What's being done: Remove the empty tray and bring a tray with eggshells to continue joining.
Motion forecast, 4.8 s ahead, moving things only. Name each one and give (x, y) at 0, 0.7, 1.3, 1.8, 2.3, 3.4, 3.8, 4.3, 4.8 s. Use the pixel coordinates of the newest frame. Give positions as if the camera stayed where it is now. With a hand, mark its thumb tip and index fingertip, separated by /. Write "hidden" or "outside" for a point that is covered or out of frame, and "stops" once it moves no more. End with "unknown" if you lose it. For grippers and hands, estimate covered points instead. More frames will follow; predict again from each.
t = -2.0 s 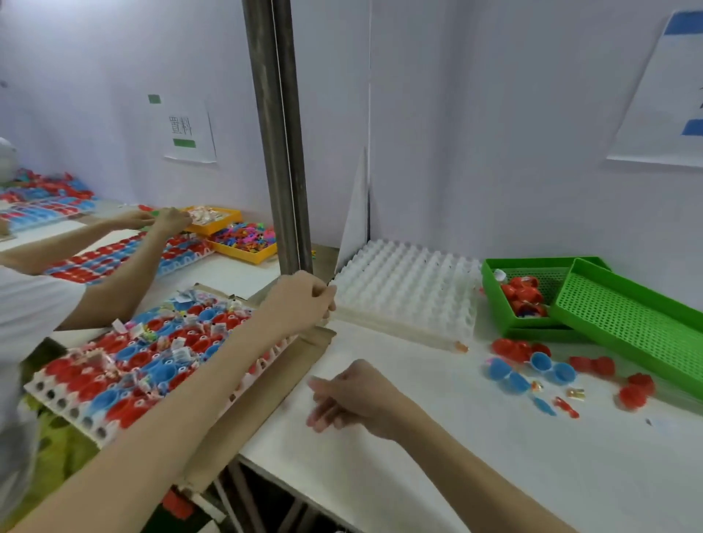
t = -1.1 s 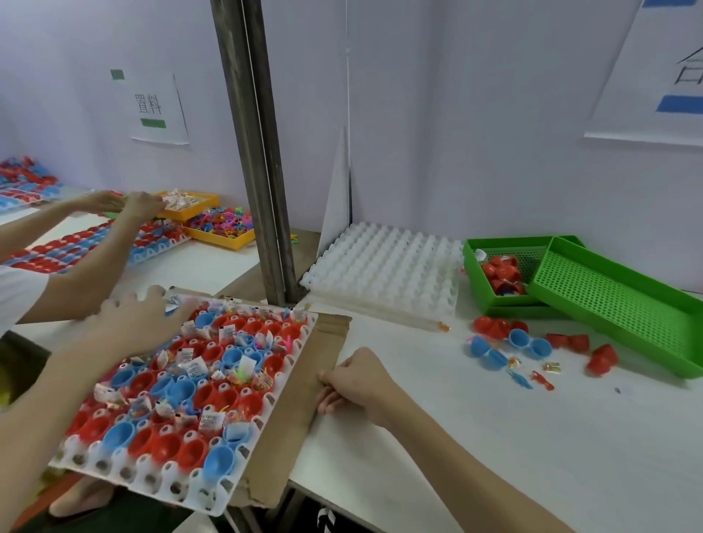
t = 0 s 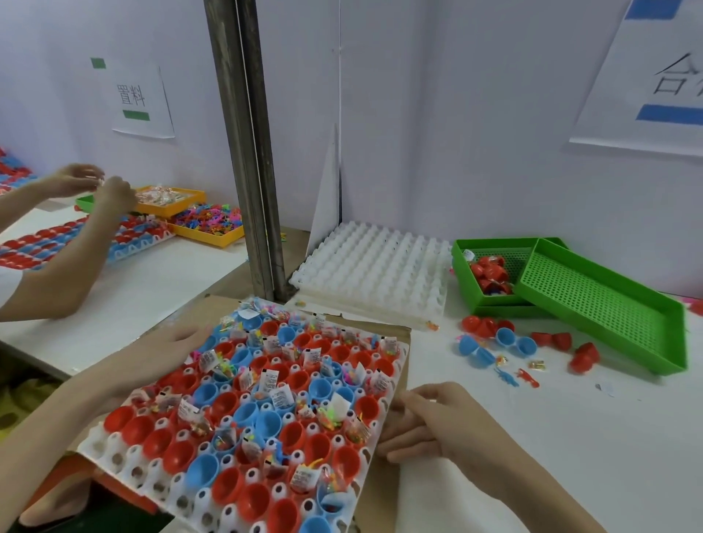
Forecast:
white tray of red and blue eggshells: (264, 407) (324, 383) (669, 412) outside (670, 406) outside stops
red plastic eggshell: (126, 411) (126, 411) (126, 411) (126, 411) (126, 411) (126, 411) (505, 420) (507, 411) (518, 373)
left hand: (216, 324)/(221, 337) (253, 314)/(249, 329) (502, 325)/(490, 324) (557, 370)/(553, 359) (539, 336)/(526, 323) (542, 359)/(541, 362) (527, 344)/(539, 357) (530, 344)/(537, 359) (552, 339)/(560, 347)
right hand: (395, 391)/(396, 401) (433, 358)/(427, 352) outside outside outside (644, 329)/(627, 333) (569, 408)/(570, 395) (558, 421)/(554, 415) (587, 383)/(587, 379)

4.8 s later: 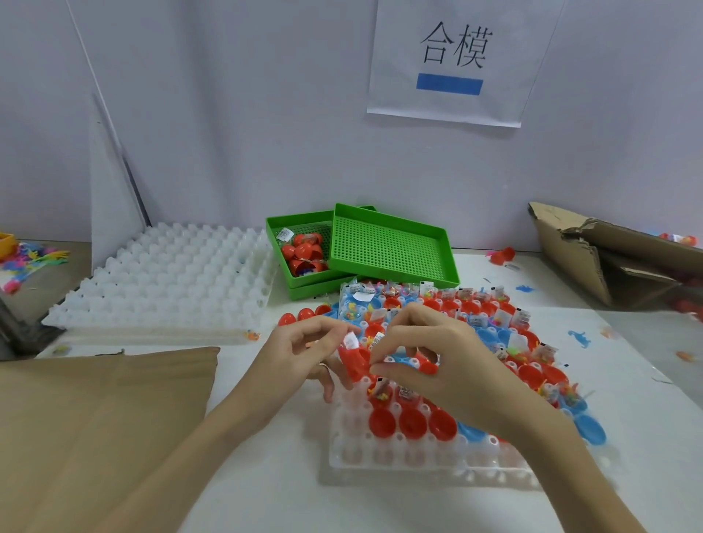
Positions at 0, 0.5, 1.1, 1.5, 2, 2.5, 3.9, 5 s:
red plastic eggshell: (355, 360) (368, 339) (362, 326) (366, 332) (365, 329) (359, 331) (349, 320) (354, 328)
left hand: (344, 330)/(359, 335) (353, 333)/(358, 322) (339, 313)/(360, 312) (350, 329)/(355, 316) (358, 342)/(370, 320) (358, 346)/(357, 316) (352, 337)/(347, 297) (368, 353)/(364, 297)
right hand: (377, 372)/(374, 368) (381, 342)/(383, 336) (379, 320)/(354, 314) (379, 328)/(360, 317) (375, 327)/(372, 312) (369, 338)/(365, 316) (371, 331)/(359, 307) (361, 333)/(347, 313)

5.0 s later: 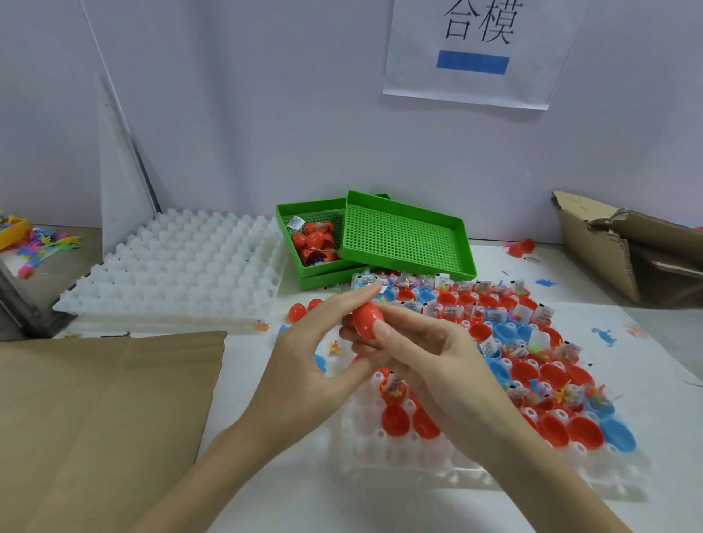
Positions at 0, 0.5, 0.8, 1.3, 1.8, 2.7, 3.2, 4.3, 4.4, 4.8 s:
red plastic eggshell: (367, 321) (368, 331) (445, 265) hidden hidden hidden hidden hidden hidden hidden
red plastic eggshell: (394, 407) (394, 407) (394, 407) (394, 407) (394, 407) (392, 413) (389, 382) (380, 318) (379, 320) (372, 315)
left hand: (382, 349)/(379, 290) (376, 350)/(374, 295) (353, 323)/(347, 274) (351, 319)/(357, 308) (353, 341)/(356, 343) (393, 380)/(397, 365) (380, 395)/(402, 364) (363, 338)/(365, 314) (366, 338)/(370, 319) (363, 326)/(346, 299)
right hand: (376, 328)/(361, 306) (373, 335)/(359, 315) (453, 262)/(444, 252) (573, 205)/(560, 201) (386, 346)/(381, 347) (389, 433)/(387, 427) (398, 399)/(401, 398) (393, 320)/(387, 303) (391, 321)/(384, 304) (378, 325)/(374, 303)

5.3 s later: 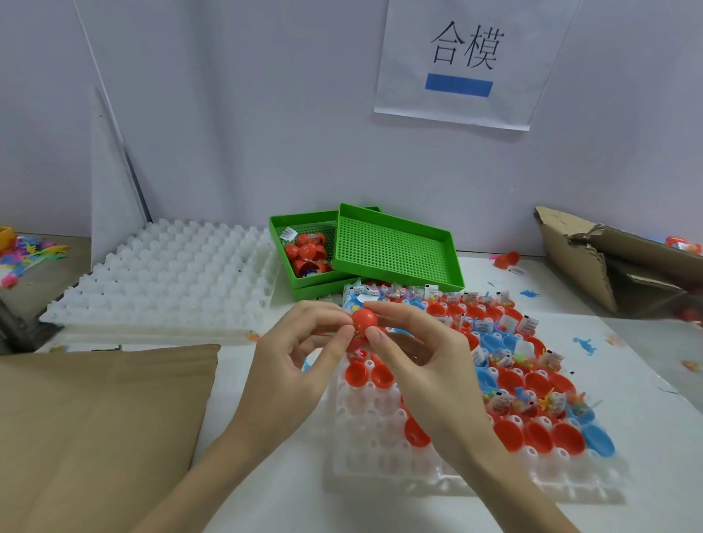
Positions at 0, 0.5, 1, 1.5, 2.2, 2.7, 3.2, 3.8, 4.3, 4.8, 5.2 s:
red plastic eggshell: (362, 326) (351, 331) (352, 322) (350, 326) (351, 325) (344, 333) (351, 336) (351, 337) (362, 332) (437, 249) hidden
left hand: (349, 328)/(353, 326) (347, 326)/(340, 320) (354, 336)/(347, 299) (354, 338)/(353, 305) (352, 338)/(354, 302) (365, 348)/(360, 310) (358, 347)/(339, 277) (371, 345)/(348, 302) (357, 338)/(356, 325) (310, 308)/(338, 315) (306, 303)/(332, 331)
right hand: (369, 332)/(365, 311) (360, 341)/(356, 317) (366, 337)/(361, 313) (363, 343)/(363, 325) (362, 344)/(362, 320) (353, 357)/(361, 338) (349, 356)/(351, 300) (355, 362)/(348, 303) (358, 350)/(361, 308) (432, 247)/(429, 245) (517, 226)/(504, 225)

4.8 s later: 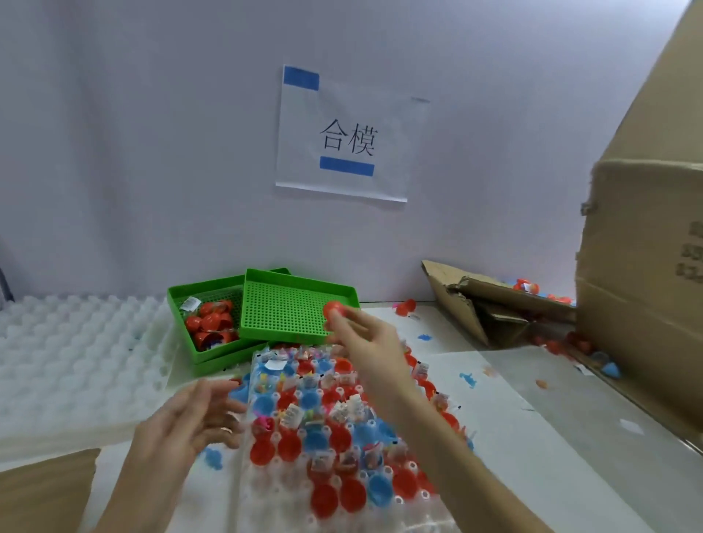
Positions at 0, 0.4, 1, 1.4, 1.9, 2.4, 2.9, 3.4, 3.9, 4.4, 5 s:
red plastic eggshell: (322, 487) (322, 487) (319, 490) (319, 479) (255, 427) (258, 405) (265, 406) (257, 405) (252, 410) (242, 416) (243, 417)
left hand: (206, 389)/(239, 390) (202, 384)/(234, 409) (215, 392)/(240, 424) (240, 406)/(253, 439) (242, 407)/(256, 398) (247, 410)/(239, 396) (251, 423)/(263, 403) (252, 418)/(252, 396) (257, 429)/(253, 388) (260, 428)/(253, 383) (249, 429)/(253, 390)
right hand: (325, 314)/(325, 311) (403, 282)/(394, 282) (313, 466)/(312, 458) (323, 504)/(314, 495) (277, 429)/(267, 431) (258, 409)/(259, 395) (271, 405)/(260, 391) (271, 408)/(268, 385) (272, 406)/(267, 396) (254, 412)/(251, 416) (252, 421)/(235, 401)

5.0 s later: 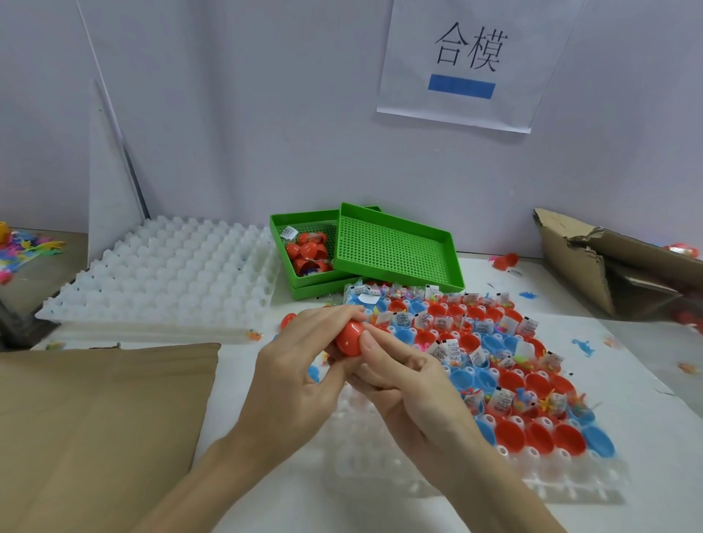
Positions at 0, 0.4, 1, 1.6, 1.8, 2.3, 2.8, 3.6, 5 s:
red plastic eggshell: (350, 337) (354, 335) (353, 339) (357, 337) (350, 335) (349, 341) (365, 329) (370, 341) (366, 334)
left hand: (354, 350)/(360, 314) (369, 354)/(363, 302) (357, 347)/(353, 313) (369, 349)/(368, 312) (364, 344)/(362, 314) (360, 344)/(360, 317) (350, 330)/(373, 299) (357, 342)/(358, 303) (372, 356)/(358, 321)
right hand: (361, 341)/(342, 322) (363, 336)/(334, 338) (362, 338)/(325, 342) (363, 341)/(330, 343) (357, 340)/(325, 337) (352, 357)/(319, 344) (362, 344)/(363, 323) (355, 354)/(365, 314) (384, 338)/(373, 311)

